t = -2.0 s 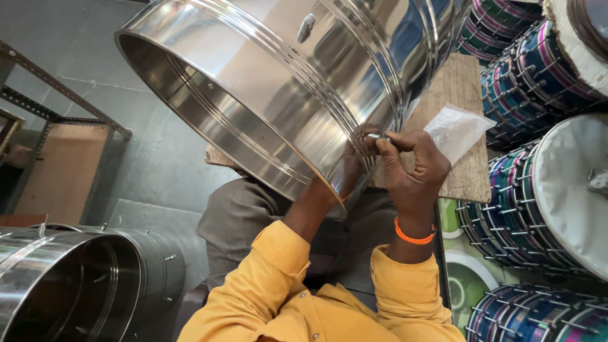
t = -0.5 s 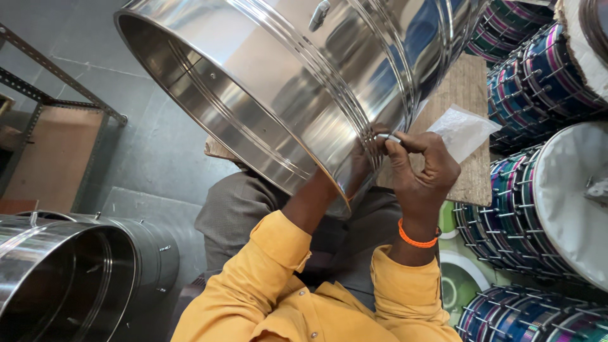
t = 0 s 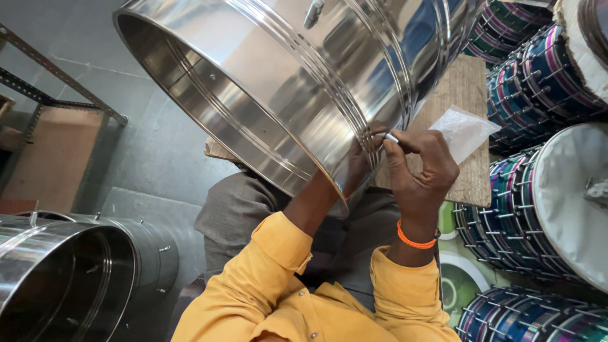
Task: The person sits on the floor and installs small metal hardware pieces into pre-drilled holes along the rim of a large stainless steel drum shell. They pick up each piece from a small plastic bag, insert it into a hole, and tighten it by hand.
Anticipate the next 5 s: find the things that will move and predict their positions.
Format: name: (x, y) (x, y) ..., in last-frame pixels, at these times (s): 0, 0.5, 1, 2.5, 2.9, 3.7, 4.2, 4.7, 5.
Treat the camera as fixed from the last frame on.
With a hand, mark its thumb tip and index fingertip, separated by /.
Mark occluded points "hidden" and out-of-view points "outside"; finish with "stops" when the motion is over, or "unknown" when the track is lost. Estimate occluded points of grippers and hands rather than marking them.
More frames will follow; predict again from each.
left hand: (376, 139)/(380, 128) (369, 138)/(381, 119) (379, 144)/(393, 130) (370, 136)/(383, 133) (372, 136)/(387, 132) (374, 135)/(388, 130) (374, 138)/(389, 133) (372, 134)/(387, 129) (384, 147)/(393, 134)
right hand: (386, 139)/(397, 132) (377, 149)/(401, 133) (384, 149)/(399, 138) (381, 154)/(403, 133) (382, 149)/(400, 134) (383, 146)/(399, 137) (381, 144)/(405, 136) (385, 148)/(405, 129) (385, 141)/(397, 133)

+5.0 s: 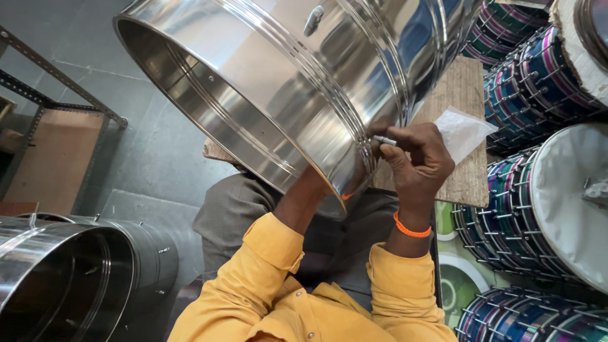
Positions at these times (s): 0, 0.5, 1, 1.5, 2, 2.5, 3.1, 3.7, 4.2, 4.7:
small chrome drum lug: (385, 141) (381, 141) (387, 145) (384, 147) (381, 144) (384, 145) (401, 154) (405, 157) (389, 150) (339, 36)
left hand: (382, 149)/(390, 136) (380, 138)/(386, 144) (382, 140)/(383, 146) (378, 144)/(390, 134) (372, 138)/(384, 135) (383, 139)/(385, 139) (379, 136)/(390, 124) (377, 144)/(384, 139) (359, 152)/(369, 140) (350, 221)/(333, 172)
right hand: (382, 144)/(394, 135) (382, 140)/(395, 148) (384, 147)/(400, 139) (381, 153)/(399, 136) (383, 146)/(395, 138) (393, 140)/(401, 152) (403, 137)/(397, 157) (394, 151)/(404, 160) (386, 154)/(392, 150) (456, 149)/(457, 156)

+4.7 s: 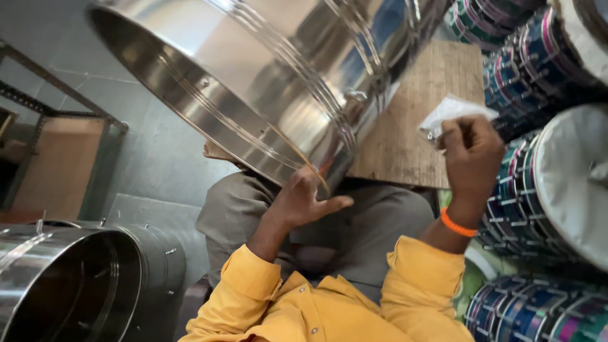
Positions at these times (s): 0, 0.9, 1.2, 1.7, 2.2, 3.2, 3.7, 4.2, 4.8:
large stainless steel drum shell: (271, 68) (274, 43) (264, 36) (268, 44) (270, 40) (276, 45) stops
small chrome drum lug: hidden hidden hidden hidden (446, 129) (355, 169) (343, 164) (338, 166) (337, 164)
left hand: (345, 201)/(327, 153) (345, 156)/(341, 146) (340, 164)/(344, 149) (356, 166)/(349, 167) (342, 169)/(323, 138) (345, 186)/(346, 169) (330, 175)/(328, 158) (326, 169)/(323, 156) (327, 175)/(322, 161)
right hand: (450, 121)/(452, 129) (433, 132)/(433, 120) (434, 132)/(432, 122) (431, 130)/(434, 123) (464, 108)/(453, 112) (350, 173)/(355, 161) (343, 172)/(350, 162) (345, 163)/(342, 153) (341, 165)/(344, 155)

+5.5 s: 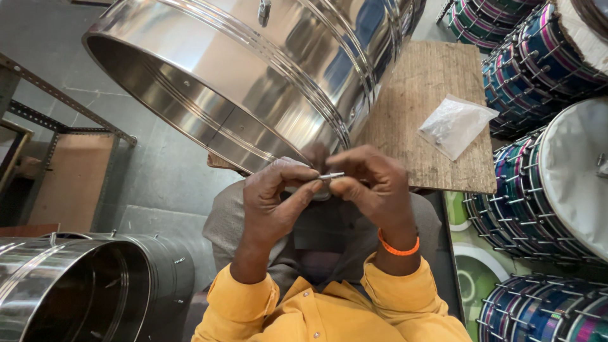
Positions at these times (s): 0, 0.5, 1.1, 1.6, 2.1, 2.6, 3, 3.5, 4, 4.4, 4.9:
large stainless steel drum shell: (261, 66) (261, 66) (258, 77) (254, 78) hidden hidden hidden hidden hidden hidden hidden
small chrome drum lug: (331, 176) (329, 178) (395, 121) (362, 119) (358, 110) (356, 113) (351, 111) (354, 115) stops
left hand: (316, 185)/(312, 174) (314, 185)/(308, 174) (289, 161)/(285, 155) (307, 120)/(303, 102) unknown
right hand: (333, 181)/(334, 168) (328, 180)/(330, 168) (403, 130)/(405, 120) (369, 124)/(375, 111) (362, 115)/(367, 100) (359, 116)/(363, 103) (355, 117)/(359, 105) (359, 116)/(362, 108) (359, 117)/(362, 107) (356, 118)/(360, 108) (354, 118)/(358, 107)

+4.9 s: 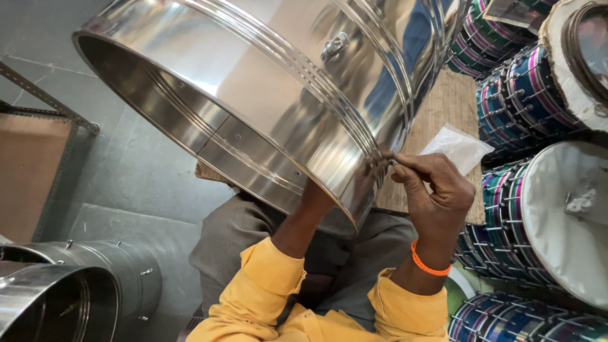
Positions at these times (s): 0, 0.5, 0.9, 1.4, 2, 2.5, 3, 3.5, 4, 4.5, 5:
large stainless steel drum shell: hidden hidden hidden hidden (281, 98) (280, 97) (277, 94) (276, 94) (276, 94) (263, 96) (262, 99)
small chrome drum lug: (392, 161) (392, 161) (393, 160) (391, 158) (397, 156) (395, 157) (396, 155) (394, 156) (394, 157) (382, 158) (373, 163)
right hand: (397, 164)/(402, 154) (397, 164)/(402, 155) (397, 163)/(403, 153) (394, 162)/(401, 152) (392, 158)/(402, 157) (390, 157)/(400, 154) (390, 157)/(400, 153) (390, 157)/(399, 153) (389, 157)/(399, 153) (380, 162)/(393, 152) (371, 169)/(382, 163)

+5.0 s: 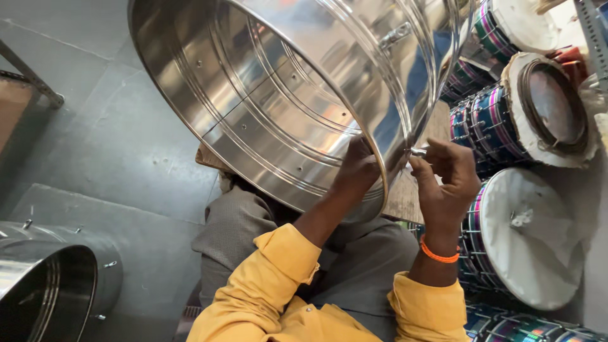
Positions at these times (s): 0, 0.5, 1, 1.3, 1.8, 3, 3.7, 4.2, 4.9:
left hand: (396, 156)/(383, 165) (394, 155)/(395, 153) (385, 158)/(380, 162) (392, 154)/(396, 147) (386, 159)/(385, 159) (395, 151)/(403, 133) (407, 150)/(410, 136) (401, 148)/(407, 133) (390, 151)/(400, 136)
right hand: (414, 156)/(425, 151) (406, 155)/(412, 150) (416, 156)/(414, 163) (412, 154)/(423, 155) (421, 148)/(413, 166) (414, 146)/(424, 144) (424, 146)/(420, 141) (413, 145)/(427, 141) (419, 145)/(426, 140)

